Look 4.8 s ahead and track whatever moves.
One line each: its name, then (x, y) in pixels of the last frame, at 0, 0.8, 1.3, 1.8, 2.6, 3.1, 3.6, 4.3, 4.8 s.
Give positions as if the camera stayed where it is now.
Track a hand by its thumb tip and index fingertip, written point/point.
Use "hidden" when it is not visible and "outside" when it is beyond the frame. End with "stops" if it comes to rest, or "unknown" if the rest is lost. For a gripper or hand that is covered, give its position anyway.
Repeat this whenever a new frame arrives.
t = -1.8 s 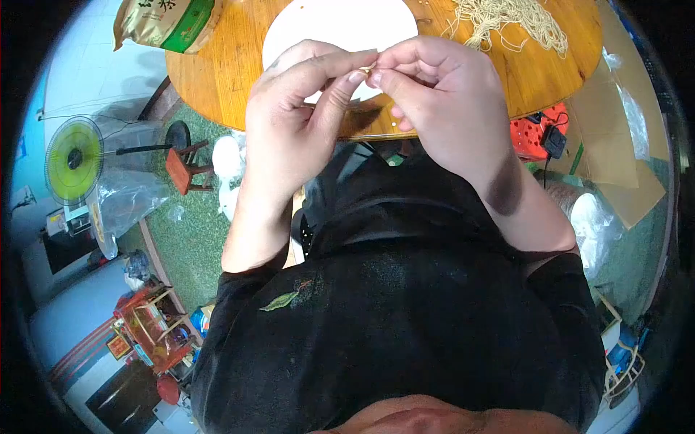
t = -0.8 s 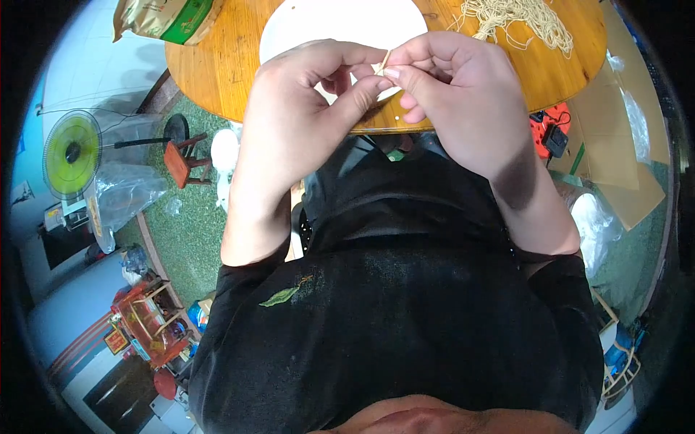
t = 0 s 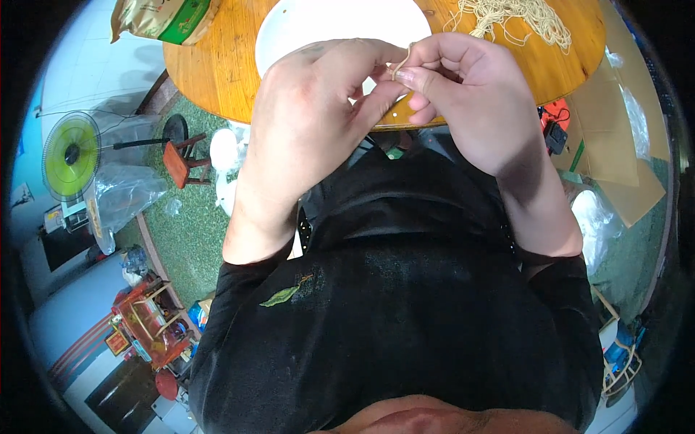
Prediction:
orange Halloween paper bucket: (343, 29) (336, 32) (330, 40) (343, 45) (344, 42) (340, 43) (341, 27) (342, 26) (300, 43)
beige twine piece: (400, 67) (405, 75) (409, 66) (405, 67) (418, 73) (430, 84) (428, 86) (403, 82) (411, 18)
left hand: (403, 88)/(396, 65) (390, 94)/(398, 52) (385, 80)/(387, 57) (385, 71)/(390, 51) (396, 72)/(401, 61) (374, 71)/(367, 70) (405, 90)/(408, 64) (343, 103)/(342, 95) (247, 90)/(244, 88)
right hand: (406, 71)/(396, 71) (409, 72)/(396, 74) (415, 73)/(402, 70) (413, 76)/(409, 64) (409, 82)/(415, 77) (465, 95)/(475, 85) (455, 86)/(451, 81) (431, 90)/(420, 54) (520, 2)/outside

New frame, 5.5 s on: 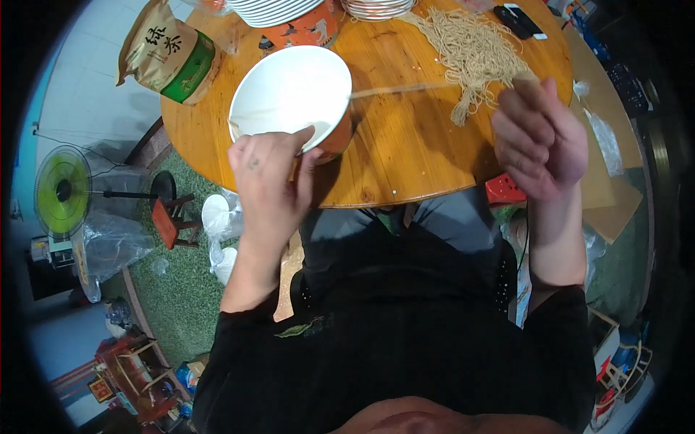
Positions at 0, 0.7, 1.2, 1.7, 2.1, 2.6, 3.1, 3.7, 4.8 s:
orange Halloween paper bucket: (292, 102) (321, 108) (334, 108) (334, 108) (334, 108) (336, 113) (338, 115) (342, 111) (351, 113)
beige twine piece: (402, 89) (422, 97) (437, 142) (405, 151) (396, 152) (393, 164) (380, 156) (377, 152) (402, 124)
left hand: (315, 153)/(308, 135) (314, 170)/(324, 151) (422, 173)/(417, 149) (388, 197)/(389, 190) (377, 175)/(370, 156) (365, 161)/(367, 144) (364, 166)/(365, 138) (356, 142)/(366, 130) (379, 149)/(376, 140)
right hand: (547, 78)/(543, 104) (480, 93)/(448, 89) (450, 137)/(402, 121) (411, 207)/(404, 180) (431, 169)/(423, 168) (401, 173)/(405, 168) (389, 163)/(394, 161) (378, 165)/(387, 163) (420, 119)/(434, 119)

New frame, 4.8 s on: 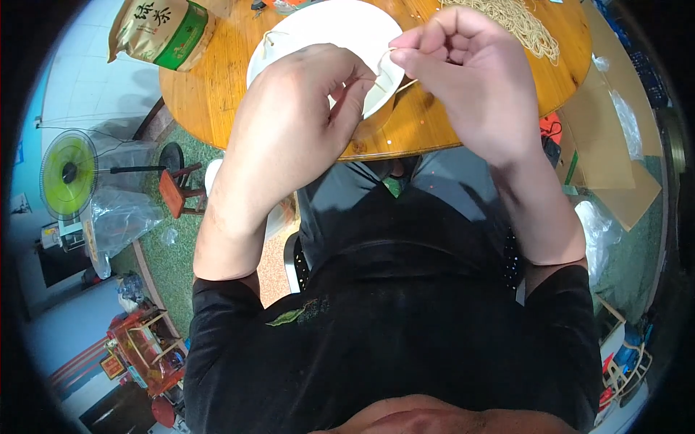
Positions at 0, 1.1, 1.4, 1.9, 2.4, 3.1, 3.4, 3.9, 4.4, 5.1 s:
orange Halloween paper bucket: (326, 49) (331, 62) (328, 55) (328, 56) (324, 55) (333, 57) stops
beige twine piece: (384, 58) (389, 88) (394, 90) (388, 92) (383, 87) (387, 92) stops
left hand: (360, 86)/(358, 78) (377, 91)/(369, 53) (380, 99)/(395, 79) (382, 97)/(383, 84) (360, 91)/(360, 81) (370, 95)/(371, 85) (363, 105)/(367, 97) (370, 90)/(374, 93) (377, 101)/(380, 99) (369, 85)/(370, 86)
right hand: (405, 50)/(421, 49) (384, 80)/(394, 67) (408, 83)/(423, 79) (396, 99)/(412, 84) (391, 96)/(417, 87) (390, 109)/(423, 106) (402, 100)/(444, 109) (407, 110)/(416, 108) (401, 99)/(384, 96) (397, 115)/(388, 107)

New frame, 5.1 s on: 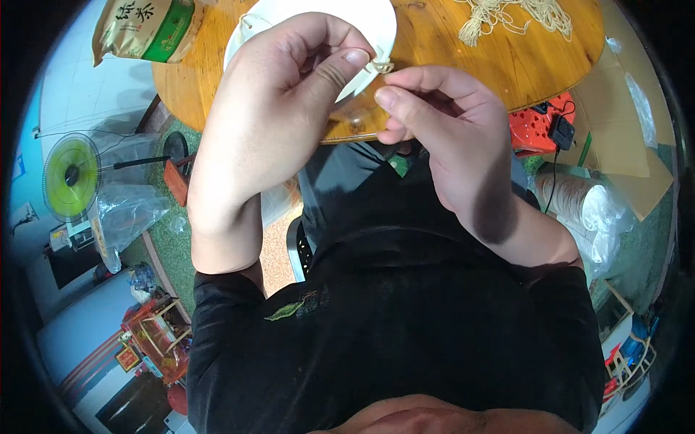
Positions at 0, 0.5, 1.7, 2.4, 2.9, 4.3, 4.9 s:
orange Halloween paper bucket: (311, 35) (310, 35) (316, 34) (318, 58) (327, 55) (329, 50) (448, 0)
beige twine piece: (380, 66) (379, 72) (395, 58) (416, 71) (420, 81) (380, 131) (343, 76)
left hand: (358, 58)/(360, 59) (363, 66)/(368, 61) (355, 44)/(387, 27) (387, 60)/(403, 36) (402, 75)/(414, 59) (390, 124)/(368, 80) (380, 78)/(341, 72)
right hand: (392, 90)/(382, 82) (401, 76)/(379, 79) (394, 52)/(386, 55) (421, 83)/(414, 82) (445, 90)/(432, 76) (435, 128)/(476, 52) (505, 66)/(518, 11)

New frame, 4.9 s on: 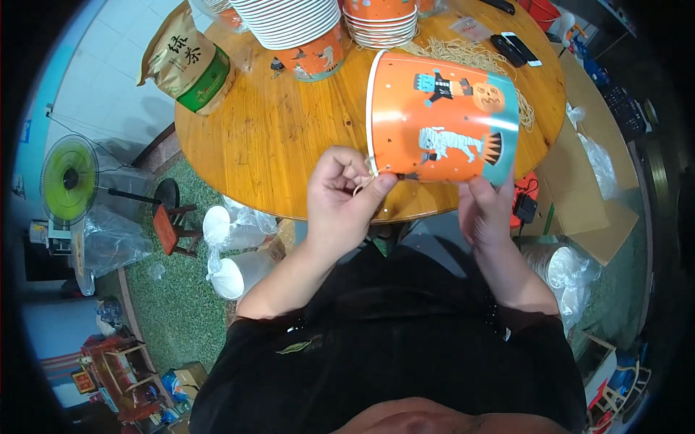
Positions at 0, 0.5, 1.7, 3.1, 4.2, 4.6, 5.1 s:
orange Halloween paper bucket: (440, 119) outside (363, 6) hidden hidden hidden hidden
beige twine piece: (365, 178) (386, 2) hidden hidden hidden hidden hidden
orange Halloween paper bucket: hidden hidden hidden (327, 45) (348, 115) (348, 114) (350, 122)
beige twine piece: hidden hidden hidden hidden (435, 81) (447, 77) (452, 146)
left hand: (390, 182)/(364, 175) (373, 167)/(356, 142) (374, 170)/(360, 149) (367, 166)/(356, 152) (344, 169)/(344, 159) (352, 172)/(350, 159) (418, 216)/(415, 206)
right hand: (472, 175)/(488, 123) outside outside (402, 25)/(391, 15) (441, 76)/(451, 73) (447, 78)/(450, 77) (454, 147)/(454, 146)

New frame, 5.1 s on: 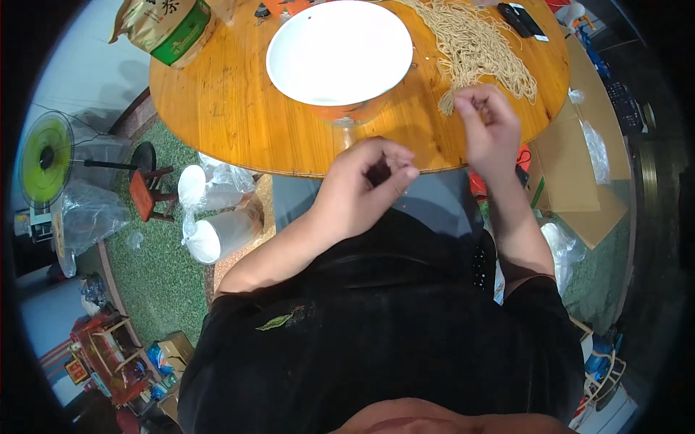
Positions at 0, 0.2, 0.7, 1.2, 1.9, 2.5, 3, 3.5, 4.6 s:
orange Halloween paper bucket: (340, 56) (340, 56) (340, 56) (340, 56) (340, 56) (340, 56) (340, 56) (346, 64) (326, 70)
beige twine piece: (453, 100) (435, 140) (404, 177) (391, 180) (360, 169) (378, 180) (380, 171) (385, 122) (373, 115)
left hand: (412, 172)/(409, 159) (417, 153)/(427, 152) (372, 151)/(381, 141) (376, 181)/(390, 188) (297, 162)/(312, 146) (376, 193)/(382, 174) (376, 189)/(380, 176) (366, 122)/(380, 68) (357, 110)/(367, 103)
right hand: (454, 101)/(455, 100) (428, 162)/(430, 159) (412, 191)/(416, 186) (401, 217)/(398, 212) (418, 178)/(419, 173) (374, 191)/(370, 184) (381, 188)/(376, 185) (389, 128)/(388, 127) (377, 119)/(371, 121)

